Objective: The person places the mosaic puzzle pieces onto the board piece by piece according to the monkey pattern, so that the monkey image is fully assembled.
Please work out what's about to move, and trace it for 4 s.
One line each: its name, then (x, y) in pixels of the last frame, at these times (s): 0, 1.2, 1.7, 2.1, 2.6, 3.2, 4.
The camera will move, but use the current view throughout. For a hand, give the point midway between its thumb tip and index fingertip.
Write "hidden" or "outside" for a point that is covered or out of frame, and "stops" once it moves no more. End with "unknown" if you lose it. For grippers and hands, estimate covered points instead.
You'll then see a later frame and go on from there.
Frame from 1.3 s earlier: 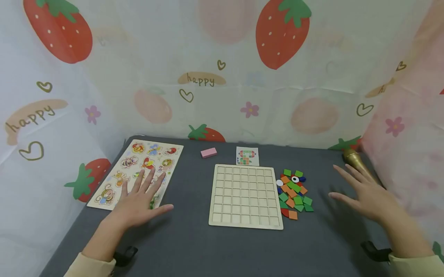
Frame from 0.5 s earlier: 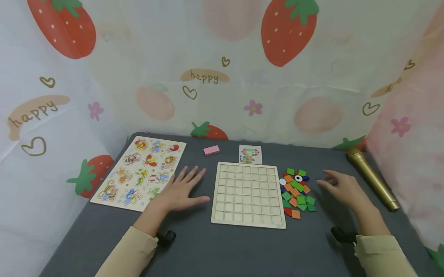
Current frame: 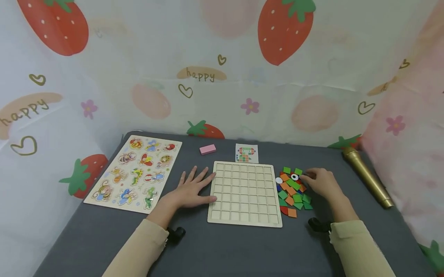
blue semicircle tile: hidden hidden (281, 176) (273, 180) (268, 185) stops
right hand: (294, 172) (293, 164) (275, 171) (268, 175) (262, 179) (262, 179) (281, 182)

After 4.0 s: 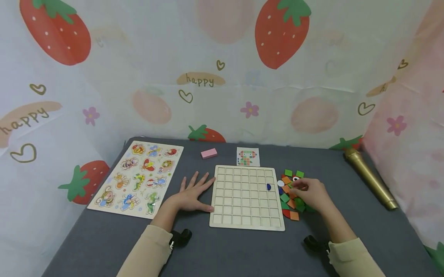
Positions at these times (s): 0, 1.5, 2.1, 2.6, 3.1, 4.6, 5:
orange square tile: (292, 195) (293, 195) (292, 194) (281, 188) (271, 185) (262, 187) (262, 187)
right hand: (282, 184) (289, 190) (287, 190) (276, 184) (266, 179) (277, 164) (277, 171)

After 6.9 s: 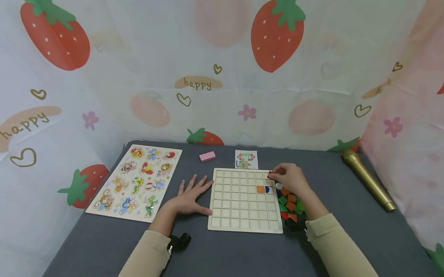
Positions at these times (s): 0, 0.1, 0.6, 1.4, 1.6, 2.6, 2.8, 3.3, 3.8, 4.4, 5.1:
red quarter-circle tile: (271, 175) (267, 175) (260, 179) stops
red quarter-circle tile: hidden hidden hidden hidden hidden hidden hidden (298, 186) (299, 186) (298, 180) (284, 180)
right hand: (265, 172) (262, 173) (255, 176) (254, 177) (256, 176) (289, 176) (290, 178) (293, 184) (292, 185) (290, 180) (276, 179)

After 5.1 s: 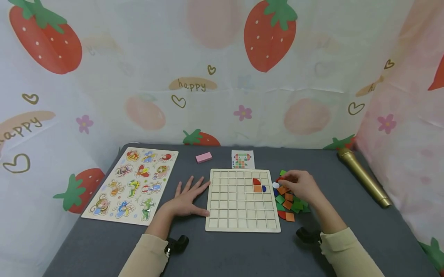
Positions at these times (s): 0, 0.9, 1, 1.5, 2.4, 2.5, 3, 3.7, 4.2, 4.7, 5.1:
red quarter-circle tile: (280, 179) (260, 194) stops
green square tile: (280, 199) (280, 199) (280, 199) (280, 199) (280, 199) (280, 199) (280, 199) (279, 198) (278, 192) (265, 187) (257, 189)
right hand: (272, 178) (255, 188) (255, 189) (253, 189) (262, 184) (267, 183) (273, 194) (273, 195) (272, 188) (260, 183) (253, 184)

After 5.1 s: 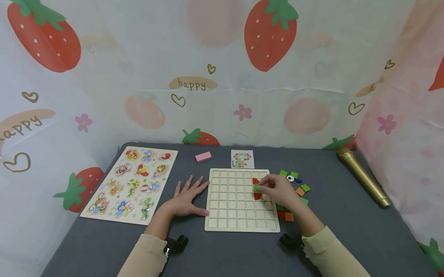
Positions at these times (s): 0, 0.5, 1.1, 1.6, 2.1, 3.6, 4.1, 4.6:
green square tile: (257, 189) (249, 193) stops
white round eye tile: hidden hidden hidden hidden hidden (276, 183) (268, 184) (260, 183)
right hand: (253, 184) (246, 188) (244, 190) (245, 188) (259, 183) (270, 181) (262, 182) (253, 180)

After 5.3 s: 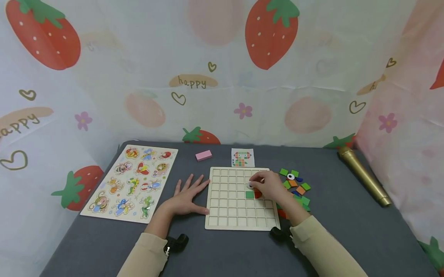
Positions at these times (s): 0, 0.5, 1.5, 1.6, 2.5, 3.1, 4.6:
light green square tile: (294, 173) (294, 173) (294, 173) (294, 173) (295, 173) (293, 174) (256, 178)
right hand: (245, 180) (243, 182) (257, 171) (262, 169) (287, 168) (287, 171) (253, 173)

